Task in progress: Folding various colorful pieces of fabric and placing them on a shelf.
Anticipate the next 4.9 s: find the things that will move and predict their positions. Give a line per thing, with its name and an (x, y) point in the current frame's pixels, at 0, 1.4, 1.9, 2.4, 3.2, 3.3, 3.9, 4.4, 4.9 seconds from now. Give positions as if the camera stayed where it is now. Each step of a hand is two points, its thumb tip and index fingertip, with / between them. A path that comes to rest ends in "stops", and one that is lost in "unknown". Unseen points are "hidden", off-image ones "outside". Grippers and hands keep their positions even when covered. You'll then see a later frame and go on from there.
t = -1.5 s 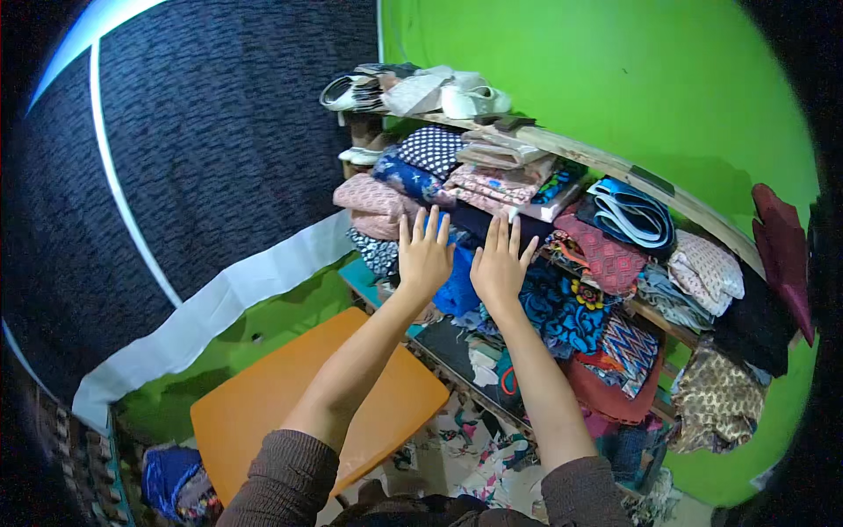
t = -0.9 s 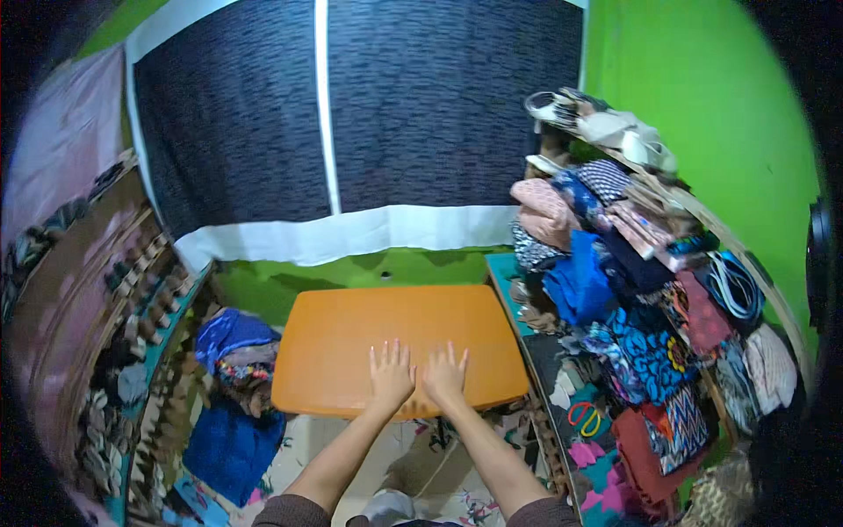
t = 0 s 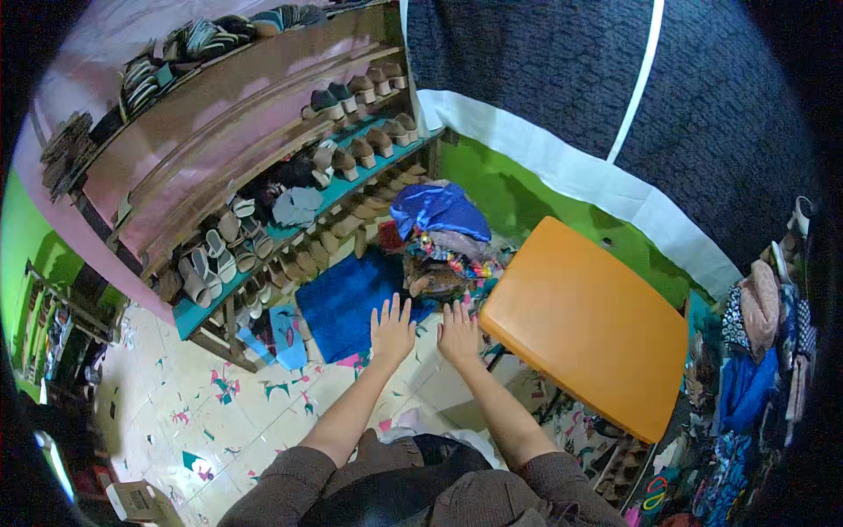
shiny blue satin fabric: (439, 211) (439, 211) (444, 212) (442, 204) (476, 258) (483, 276) (487, 330) (545, 399) (577, 392)
left hand: (413, 325)/(407, 300) (426, 252)/(436, 246) (423, 216)/(428, 216) (425, 197)/(437, 187) (467, 274)/(469, 265) (468, 279)/(468, 270) (513, 368)/(512, 356) (537, 385)/(543, 372) (583, 376)/(584, 370)
right hand: (438, 329)/(446, 307) (440, 270)/(450, 254) (429, 241)/(444, 225) (458, 212)/(461, 198) (503, 266)/(500, 251) (504, 271)/(500, 259) (525, 367)/(526, 354) (571, 402)/(578, 389) (565, 406)/(578, 400)

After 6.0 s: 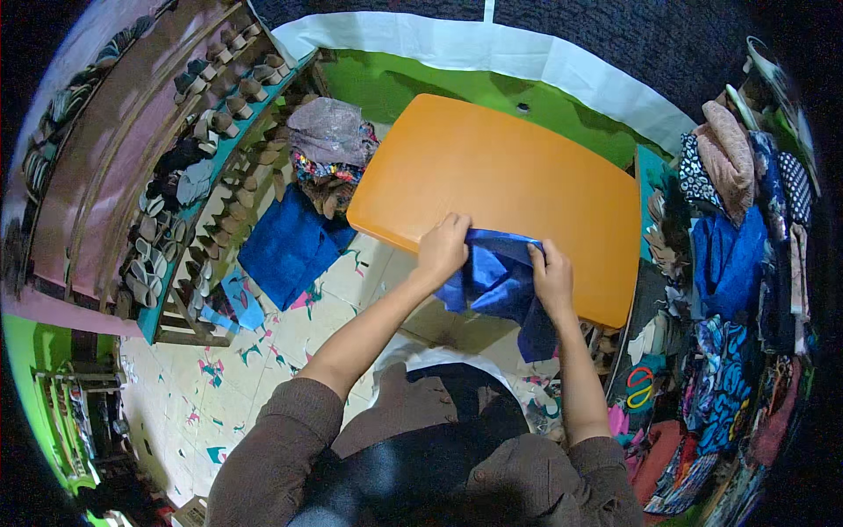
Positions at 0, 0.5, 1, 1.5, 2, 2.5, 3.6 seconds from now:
shiny blue satin fabric: (498, 274) (500, 264) (495, 240) (498, 194) (540, 113) (502, 189) (507, 193)
left hand: (461, 239)/(466, 225) (457, 227)/(465, 216) (397, 183)/(407, 171) (400, 111)/(408, 102) (417, 95)/(426, 86) (390, 209)/(396, 203) (502, 220)/(504, 194)
right hand: (530, 248)/(536, 251) (586, 256)/(582, 240) (618, 236)/(620, 227) (639, 195)/(636, 189) (658, 197)/(657, 179) (597, 296)/(596, 281) (581, 242)/(600, 227)

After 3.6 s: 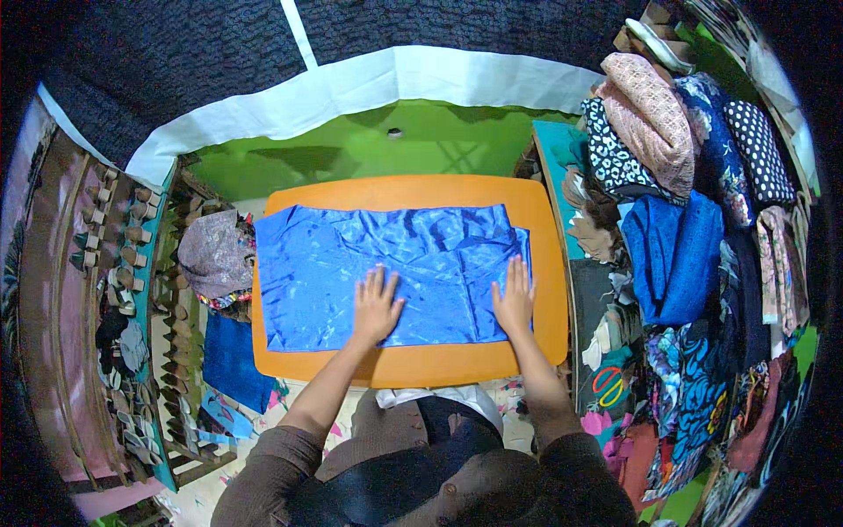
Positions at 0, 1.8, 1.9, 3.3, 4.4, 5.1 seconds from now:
shiny blue satin fabric: (395, 270) (387, 267) (392, 264) (386, 195) (408, 264) (408, 270)
left hand: (401, 301)/(393, 273) (351, 287)/(357, 267) (345, 283)/(350, 262) (269, 140)/(269, 133) (304, 350)/(304, 344) (255, 368)/(254, 355)
right hand: (495, 284)/(512, 260) (507, 240)/(510, 237) (517, 238)/(521, 236) (548, 122)/(539, 112) (546, 345)/(544, 337) (592, 340)/(590, 326)

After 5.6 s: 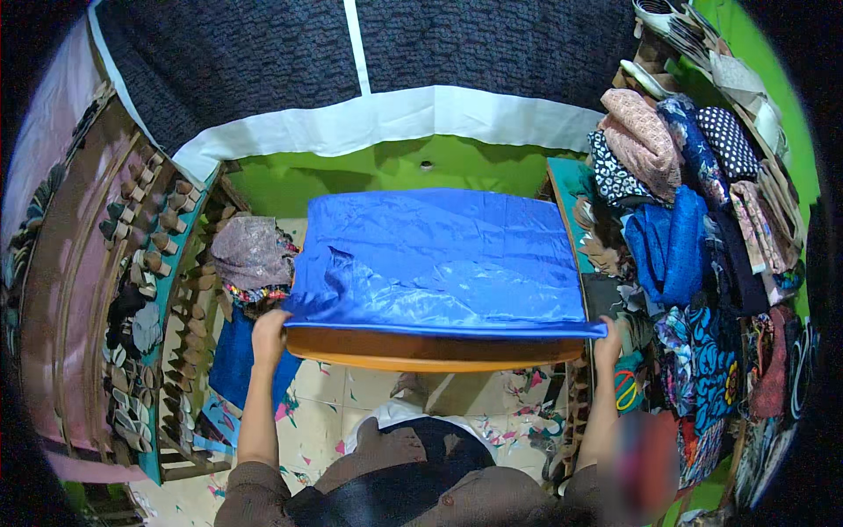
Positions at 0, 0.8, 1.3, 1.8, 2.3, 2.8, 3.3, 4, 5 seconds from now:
shiny blue satin fabric: (439, 266) (436, 259) (435, 295) (437, 295) (438, 304) stops
left hand: (281, 328)/(287, 317) (271, 311)/(272, 302) (252, 385)/(253, 375) (255, 307)/(255, 294) (295, 236)/(297, 228) (416, 306)/(413, 281) (420, 306)/(417, 280) (438, 292)/(434, 270) (367, 324)/(362, 301)
right hand: (603, 335)/(601, 318) (596, 328)/(595, 310) (617, 371)/(617, 356) (635, 324)/(635, 310) (603, 262)/(608, 248) (440, 313)/(438, 293) (476, 320)/(474, 300) (496, 258)/(496, 243) (412, 306)/(412, 287)

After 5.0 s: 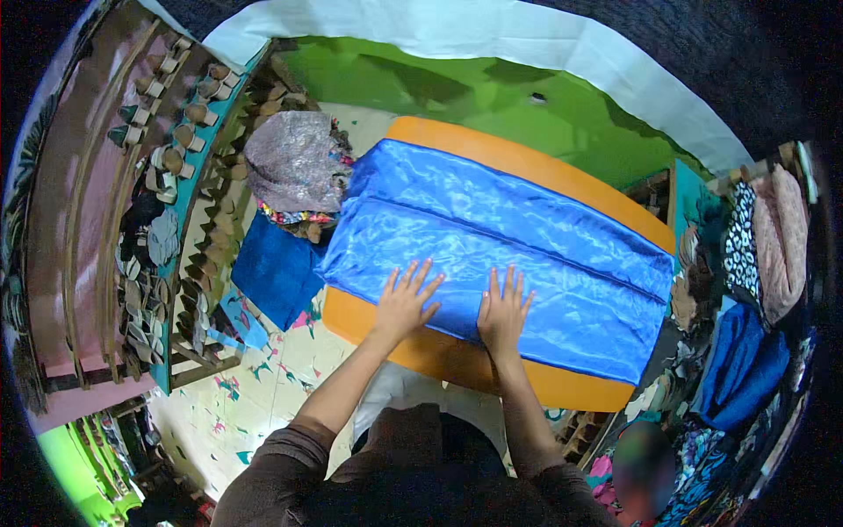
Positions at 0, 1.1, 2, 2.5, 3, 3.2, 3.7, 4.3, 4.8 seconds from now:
shiny blue satin fabric: (498, 257) (498, 257) (498, 257) (498, 257) (505, 269) (504, 268) (540, 234) (615, 206) (517, 267)
left hand: (426, 299)/(428, 270) (303, 271)/(310, 250) (424, 233)/(419, 204) (534, 224)/(541, 188) (518, 251)/(516, 229) (520, 245)/(519, 228) (606, 181)/(613, 187) (576, 156)/(598, 138) (414, 315)/(417, 308)
right hand: (485, 295)/(493, 271) (426, 352)/(416, 326) (462, 298)/(472, 273) (513, 371)/(521, 362) (530, 312)/(522, 307) (533, 314)/(535, 309) (636, 282)/(632, 265) (698, 335)/(702, 294) (522, 379)/(521, 369)

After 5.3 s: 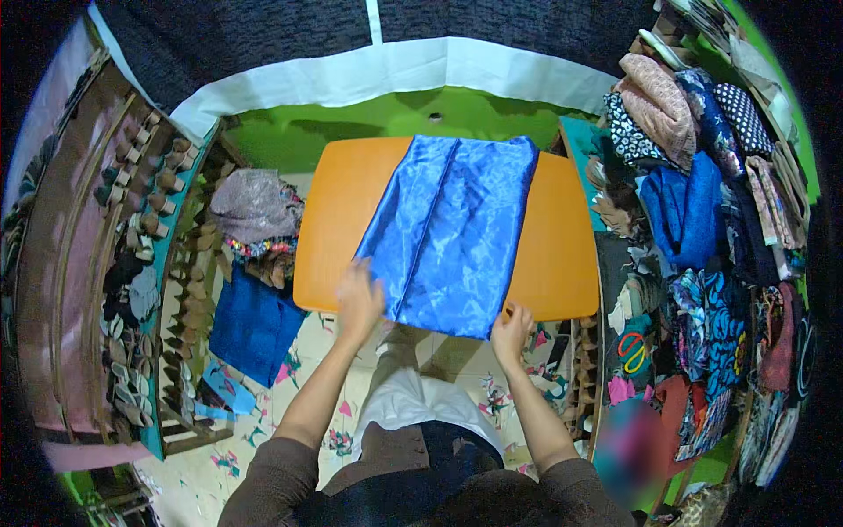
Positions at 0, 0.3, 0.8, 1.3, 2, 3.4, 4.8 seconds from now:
shiny blue satin fabric: (448, 235) (452, 234) (452, 234) (452, 234) (452, 234) (454, 192) (420, 225)
left hand: (384, 282)/(371, 261) (417, 293)/(411, 265) (432, 303)/(436, 277) (414, 253)/(406, 228) (454, 217)/(457, 197) (406, 129)/(408, 131) (379, 258)/(376, 235)
right hand: (502, 316)/(511, 304) (433, 309)/(431, 287) (473, 280)/(486, 260) (454, 268)/(461, 247) (489, 233)/(491, 214) (526, 162)/(525, 157) (454, 265)/(470, 247)

